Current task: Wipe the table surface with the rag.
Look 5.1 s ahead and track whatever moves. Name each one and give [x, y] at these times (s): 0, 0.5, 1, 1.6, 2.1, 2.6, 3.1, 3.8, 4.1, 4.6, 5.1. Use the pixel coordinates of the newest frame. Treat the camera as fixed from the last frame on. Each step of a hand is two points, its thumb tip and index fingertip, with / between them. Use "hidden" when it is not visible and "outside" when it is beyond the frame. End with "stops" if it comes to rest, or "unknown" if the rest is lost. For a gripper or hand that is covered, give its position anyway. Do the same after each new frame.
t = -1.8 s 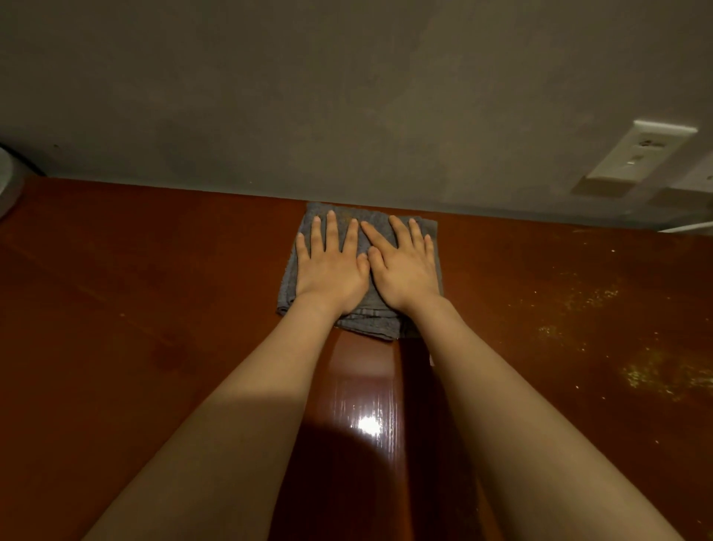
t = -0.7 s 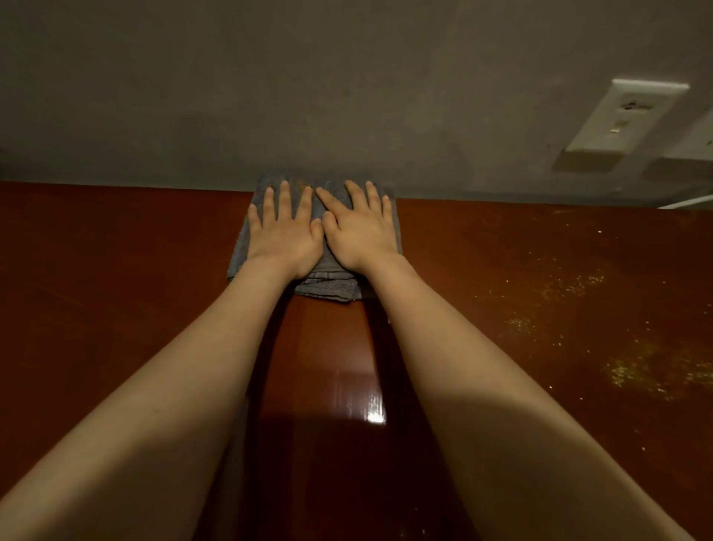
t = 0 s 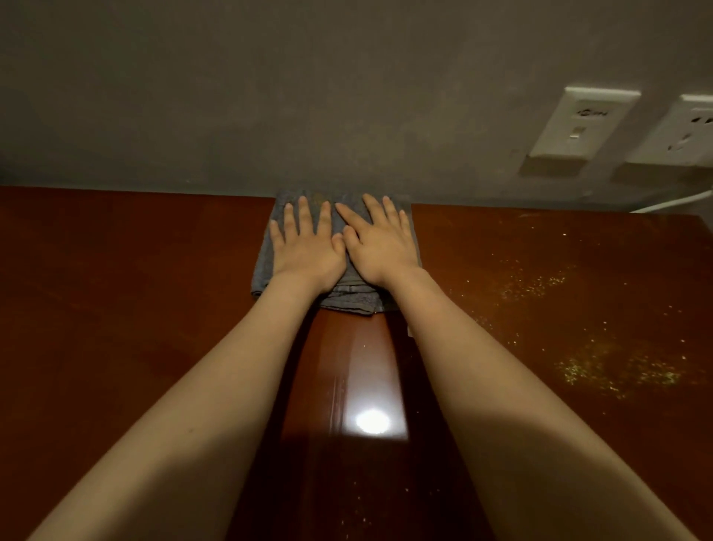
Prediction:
gray rag with white tag: [338, 252] [350, 284] [342, 366] [333, 429] [315, 513] outside outside outside outside outside outside
left hand: [336, 229]/[322, 197] [346, 261]/[336, 226] [340, 337]/[329, 289] [320, 407]/[321, 348] [306, 495]/[308, 419] outside outside outside outside outside outside
right hand: [346, 224]/[341, 198] [360, 259]/[359, 228] [353, 338]/[355, 295] [322, 407]/[349, 345] [317, 488]/[340, 415] outside outside outside outside outside outside

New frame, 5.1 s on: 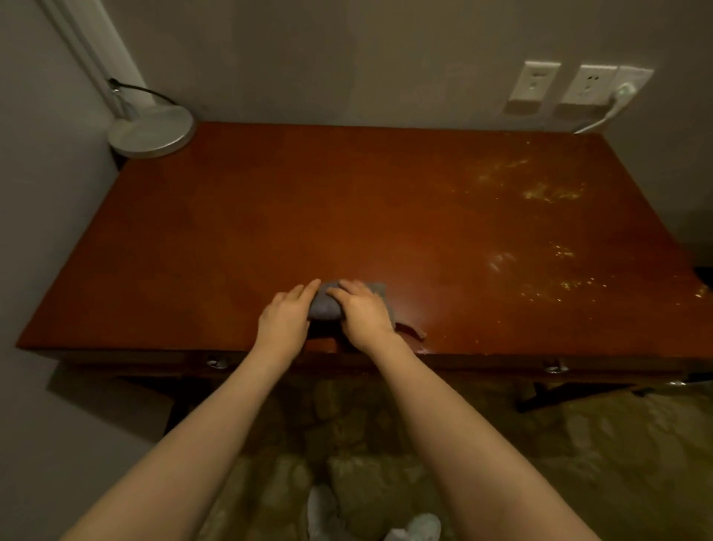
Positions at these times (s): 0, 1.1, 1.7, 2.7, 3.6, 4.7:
gray rag with white tag: [330, 303] [274, 326] [468, 348] [383, 285] [565, 334] [493, 208]
left hand: [305, 314]/[313, 278] [261, 341]/[257, 316] [459, 372]/[448, 343] [374, 293]/[372, 286] [555, 352]/[543, 322] [478, 212]/[480, 195]
right hand: [344, 310]/[328, 285] [282, 328]/[268, 313] [482, 357]/[459, 339] [398, 296]/[377, 274] [583, 349]/[555, 318] [499, 217]/[489, 193]

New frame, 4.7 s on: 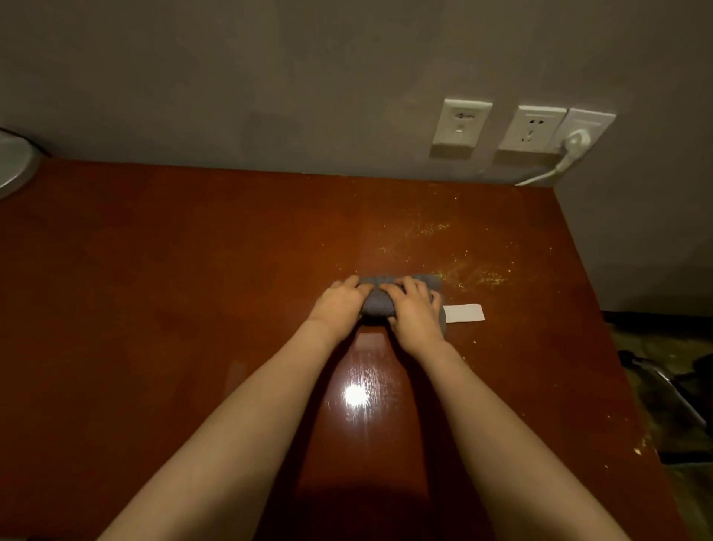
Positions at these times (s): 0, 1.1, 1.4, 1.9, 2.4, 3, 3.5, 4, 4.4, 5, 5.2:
gray rag with white tag: [384, 299] [378, 211] [337, 244] [338, 197] [277, 179] [391, 194] [335, 203] [449, 219] [419, 207] [401, 201] [433, 200]
left hand: [360, 306]/[370, 279] [358, 212]/[370, 194] [318, 244]/[333, 234] [317, 197]/[333, 182] [265, 164]/[271, 157] [385, 180]/[391, 172] [328, 185]/[335, 178] [447, 201]/[452, 194] [427, 177]/[437, 171] [397, 175]/[403, 167] [433, 174]/[437, 165]
right hand: [390, 312]/[382, 277] [386, 220]/[380, 193] [343, 253]/[339, 234] [342, 208]/[341, 187] [277, 182]/[278, 155] [387, 196]/[397, 179] [329, 205]/[340, 185] [443, 217]/[460, 200] [420, 199]/[435, 183] [401, 192]/[413, 176] [435, 193]/[448, 175]

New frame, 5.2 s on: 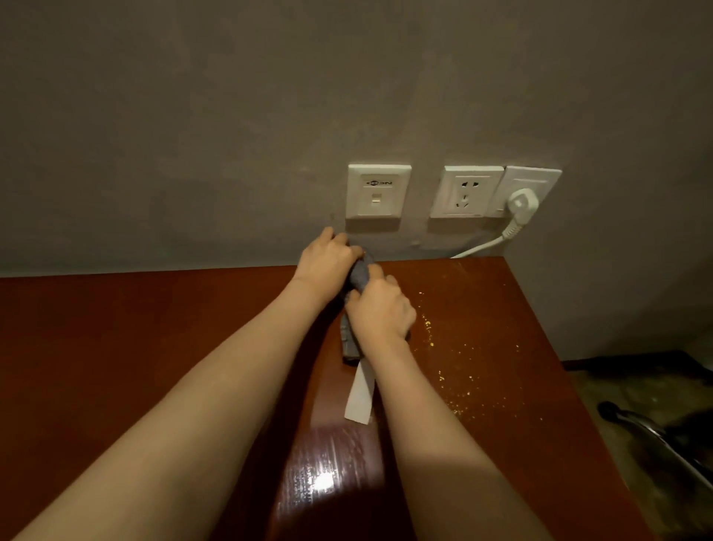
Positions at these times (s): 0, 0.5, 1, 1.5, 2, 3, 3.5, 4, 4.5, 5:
gray rag with white tag: [355, 292] [345, 309] [304, 373] [413, 395] [231, 452] [345, 488] outside outside outside outside
left hand: [350, 259]/[357, 245] [339, 276]/[352, 258] [290, 343]/[312, 328] [411, 352]/[429, 336] [231, 404]/[261, 384] [339, 429]/[373, 413] outside/[304, 503] outside/[502, 524] outside outside
right hand: [354, 285]/[371, 258] [339, 310]/[357, 277] [296, 380]/[319, 341] [410, 401]/[433, 366] [219, 464]/[255, 417] [345, 509]/[372, 465] outside outside outside outside

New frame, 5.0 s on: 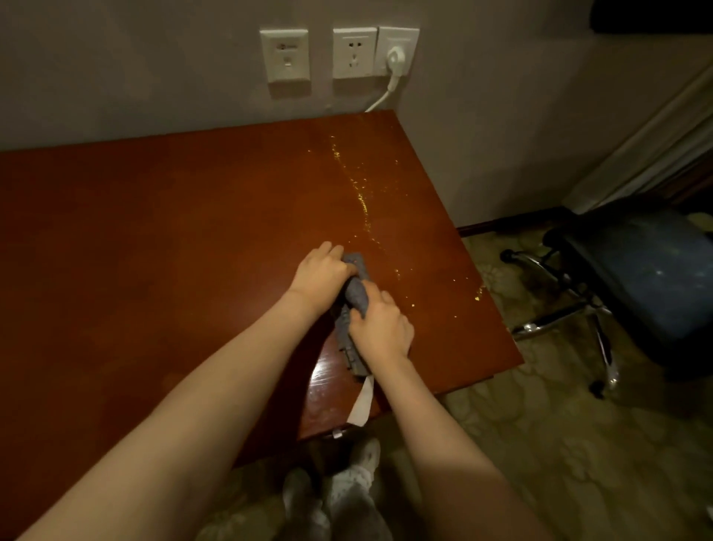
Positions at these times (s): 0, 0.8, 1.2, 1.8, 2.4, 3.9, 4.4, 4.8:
gray rag with white tag: [353, 303] [364, 310] [308, 376] [448, 333] [438, 376] [401, 281] [403, 281] [473, 261]
left hand: [346, 271]/[356, 261] [357, 270]/[376, 258] [284, 352]/[307, 328] [430, 320]/[433, 301] [433, 386]/[414, 357] [388, 260]/[396, 241] [394, 253]/[401, 243] [459, 238]/[465, 229]
right hand: [355, 305]/[361, 276] [366, 305]/[372, 278] [312, 386]/[311, 344] [457, 342]/[449, 307] [455, 382]/[429, 348] [405, 281]/[405, 253] [406, 289]/[411, 258] [476, 263]/[481, 235]

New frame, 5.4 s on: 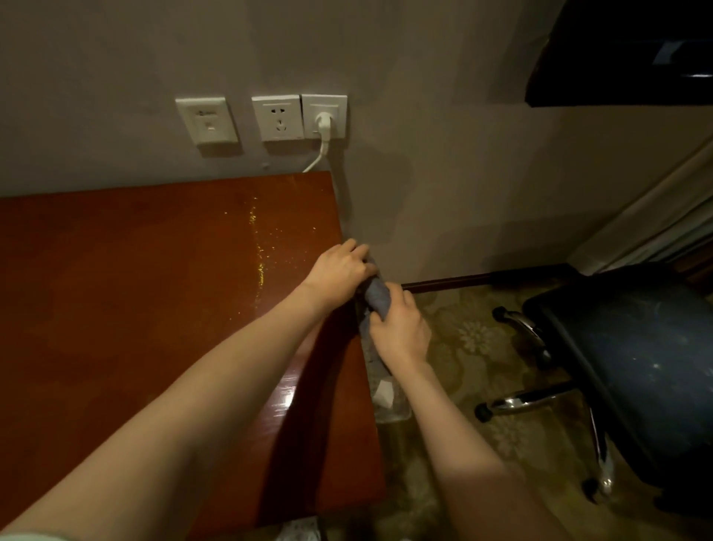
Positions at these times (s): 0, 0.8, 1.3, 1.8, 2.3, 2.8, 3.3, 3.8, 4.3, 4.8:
gray rag with white tag: [375, 303] [222, 316] [344, 308] [404, 311] [298, 210] [211, 169] [201, 199] [291, 203] [235, 177] [268, 176]
left hand: [348, 286]/[365, 276] [216, 290]/[232, 276] [333, 290]/[339, 291] [397, 275]/[404, 273] [275, 207]/[278, 189] [185, 166]/[186, 148] [192, 176]/[202, 165] [291, 174]/[304, 170] [242, 170]/[235, 180] [256, 184]/[266, 166]
right hand: [374, 310]/[384, 280] [219, 320]/[239, 293] [341, 312]/[362, 289] [403, 310]/[416, 289] [310, 222]/[308, 188] [213, 168]/[214, 154] [198, 192]/[212, 179] [289, 196]/[307, 192] [232, 183]/[231, 184] [281, 173]/[269, 162]

